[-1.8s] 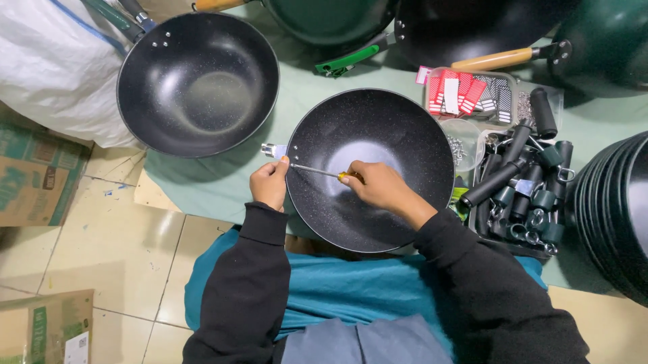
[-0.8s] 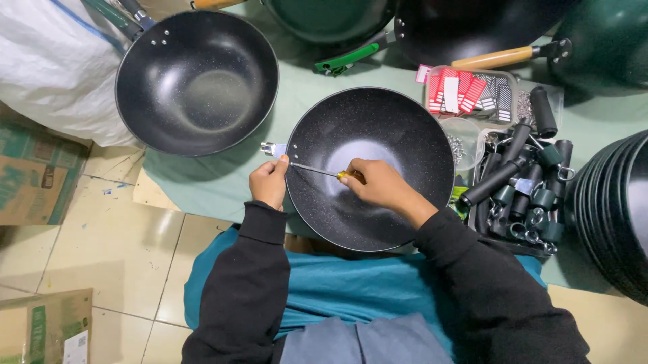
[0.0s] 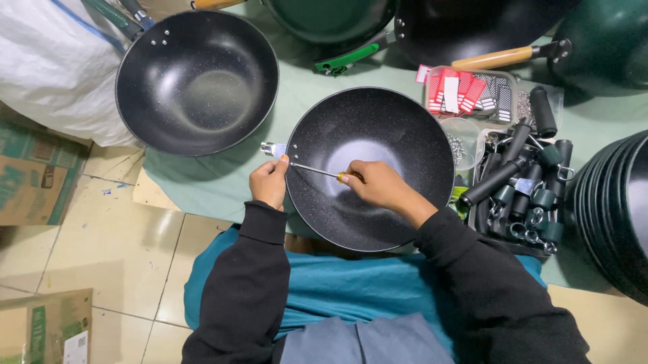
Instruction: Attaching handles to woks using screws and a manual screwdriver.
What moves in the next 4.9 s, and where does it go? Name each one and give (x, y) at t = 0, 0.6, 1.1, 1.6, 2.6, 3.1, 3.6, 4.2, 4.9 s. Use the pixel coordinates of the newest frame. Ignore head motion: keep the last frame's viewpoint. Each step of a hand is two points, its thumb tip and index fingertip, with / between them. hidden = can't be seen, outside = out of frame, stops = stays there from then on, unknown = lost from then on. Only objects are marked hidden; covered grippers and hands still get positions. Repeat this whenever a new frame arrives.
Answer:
yellow-handled screwdriver: (337, 176) (337, 177) (337, 178) (337, 177) (338, 179) (347, 174) (404, 169) (545, 170) (520, 173)
left hand: (285, 160)/(286, 165) (285, 160)/(285, 164) (284, 161)/(284, 164) (284, 159)/(284, 163) (278, 159)/(281, 163) (301, 169)/(275, 161) (388, 168)/(379, 148) (528, 168)/(519, 153) (527, 178)/(511, 172)
right hand: (342, 178)/(350, 180) (340, 190)/(348, 178) (341, 190)/(347, 177) (341, 188)/(347, 180) (339, 187)/(345, 181) (348, 181)/(354, 177) (405, 179)/(405, 172) (543, 178)/(539, 170) (523, 181)/(520, 185)

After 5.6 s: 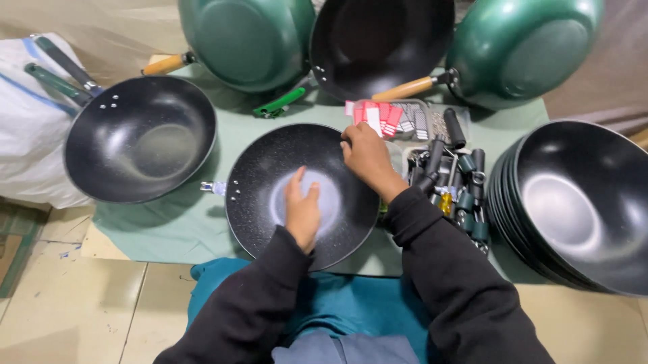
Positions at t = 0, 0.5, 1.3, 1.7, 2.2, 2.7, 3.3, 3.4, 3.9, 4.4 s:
black speckled wok with metal bracket: (303, 196) (300, 198) (307, 187) (307, 182) (304, 190) (301, 191) (297, 186) (296, 186) (297, 184) (294, 179)
left hand: (317, 186)/(304, 168) (262, 233)/(225, 237) (243, 180)/(215, 177) (256, 132)/(248, 118) (314, 113)/(316, 109) (347, 140)/(351, 134) (355, 154)/(357, 149) (356, 155)/(359, 150) (362, 156)/(367, 150) (376, 182)/(381, 170)
right hand: (345, 144)/(345, 137) (324, 131)/(324, 121) (376, 139)/(373, 130) (383, 194)/(388, 175) (347, 246)/(355, 226) (321, 252)/(320, 268) (298, 247)/(297, 264) (299, 247)/(299, 266) (329, 270)/(336, 268) (441, 175)/(438, 175)

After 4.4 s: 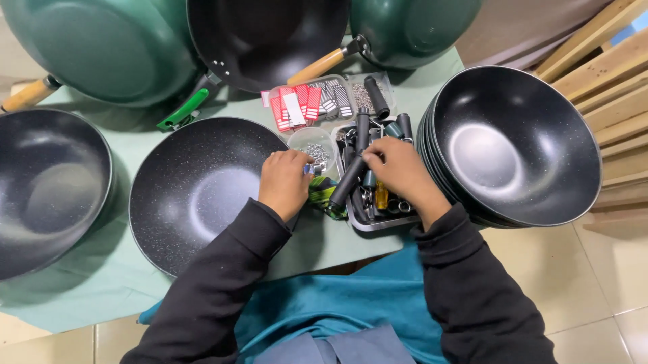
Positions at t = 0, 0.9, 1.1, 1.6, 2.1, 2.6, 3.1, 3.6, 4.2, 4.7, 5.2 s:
left hand: (308, 176)/(310, 162) (306, 188)/(309, 151) (307, 188)/(309, 152) (308, 187)/(309, 153) (309, 187)/(310, 156) (320, 191)/(319, 166) (318, 186)/(315, 171) (318, 185)/(316, 170) (322, 185)/(318, 170) stops
right hand: (367, 156)/(365, 156) (318, 182)/(317, 165) (320, 181)/(319, 165) (315, 182)/(315, 166) (325, 182)/(321, 166) (333, 178)/(325, 162) (340, 177)/(330, 171) (333, 179)/(325, 173) (326, 180)/(324, 177) (417, 122)/(407, 113) (392, 133)/(383, 129)

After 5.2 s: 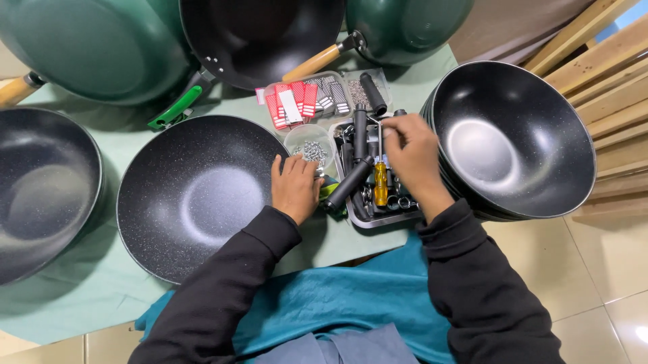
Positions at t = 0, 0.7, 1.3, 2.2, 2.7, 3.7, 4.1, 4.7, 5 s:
black tubular wok handle: (349, 185) (345, 189) (346, 166) (298, 144) (273, 154) (273, 125) (289, 150) (279, 144) (280, 139)
left hand: (322, 180)/(316, 165) (317, 184)/(314, 163) (337, 186)/(327, 157) (292, 151)/(291, 131) (276, 141)/(274, 129) (291, 147)/(265, 116) (275, 131)/(291, 127) (280, 132)/(293, 123) (282, 135)/(287, 116)
right hand: (391, 129)/(382, 125) (349, 181)/(343, 178) (356, 164)/(349, 157) (289, 156)/(299, 128) (268, 154)/(268, 134) (289, 120)/(308, 79) (299, 122)/(290, 129) (296, 118)/(280, 110) (300, 115)/(290, 104)

